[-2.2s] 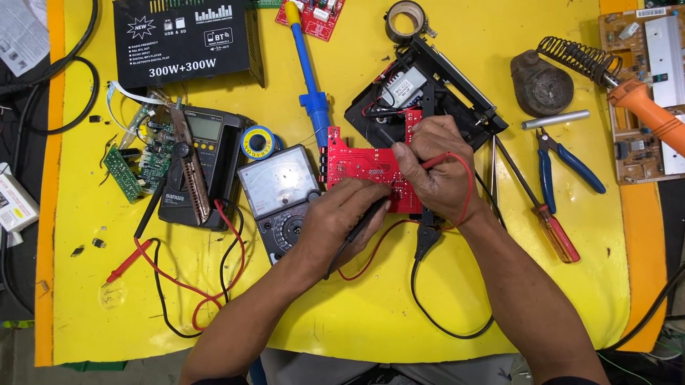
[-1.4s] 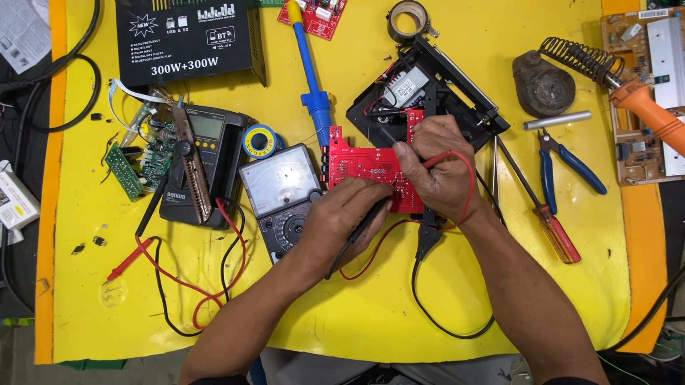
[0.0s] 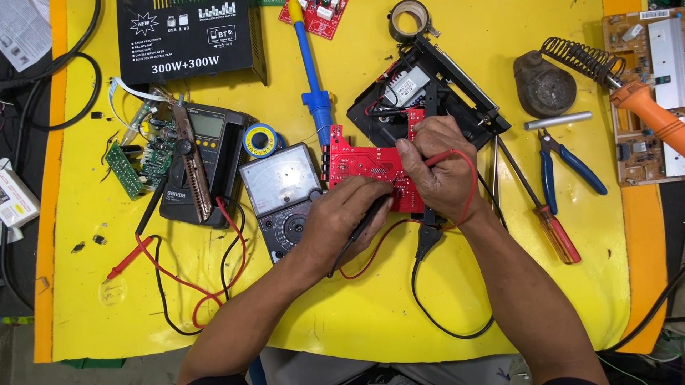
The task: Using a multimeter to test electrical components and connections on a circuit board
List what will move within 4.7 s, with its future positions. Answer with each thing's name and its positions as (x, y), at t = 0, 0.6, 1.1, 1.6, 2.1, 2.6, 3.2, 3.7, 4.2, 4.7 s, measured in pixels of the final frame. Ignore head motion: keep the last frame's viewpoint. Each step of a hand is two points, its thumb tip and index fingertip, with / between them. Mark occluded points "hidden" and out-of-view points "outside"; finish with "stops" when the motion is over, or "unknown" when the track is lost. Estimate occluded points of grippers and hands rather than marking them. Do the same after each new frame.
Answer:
black multimeter probe: (366, 218) (365, 218) (366, 218) (366, 218) (351, 211) stops

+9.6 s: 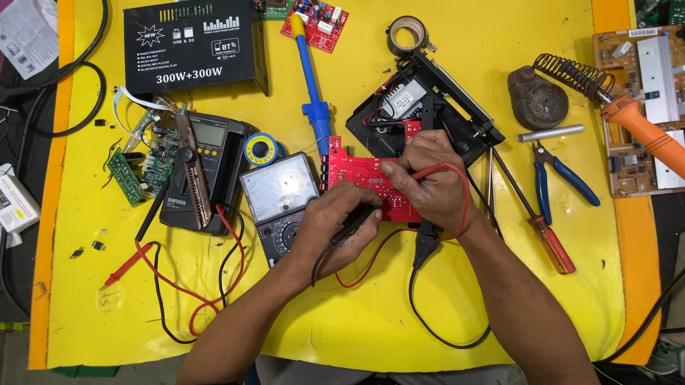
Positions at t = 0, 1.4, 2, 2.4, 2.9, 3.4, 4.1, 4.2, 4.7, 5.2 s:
left hand: (378, 209)/(384, 201) (372, 212)/(377, 203) (375, 214)/(379, 204) (374, 214)/(379, 205) (372, 213)/(378, 201) (372, 212)/(378, 200) (369, 210)/(371, 203) (367, 211)/(371, 202) stops

